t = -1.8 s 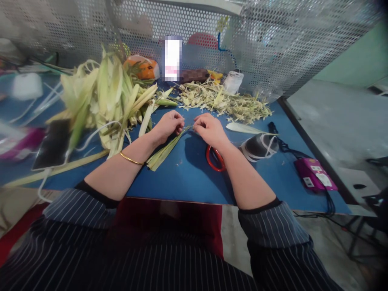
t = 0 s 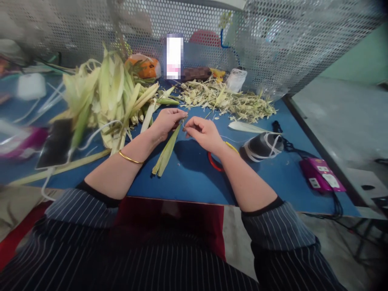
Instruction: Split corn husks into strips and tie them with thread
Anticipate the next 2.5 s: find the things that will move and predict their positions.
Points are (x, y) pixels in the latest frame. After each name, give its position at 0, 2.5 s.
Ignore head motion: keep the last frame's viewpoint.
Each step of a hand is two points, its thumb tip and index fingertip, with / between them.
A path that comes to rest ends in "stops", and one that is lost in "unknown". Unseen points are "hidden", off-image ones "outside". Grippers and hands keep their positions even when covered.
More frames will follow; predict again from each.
thin white thread: (184, 124) (196, 134)
left hand: (188, 115)/(184, 119) (197, 129)/(190, 131)
right hand: (185, 129)/(187, 133) (197, 115)/(203, 120)

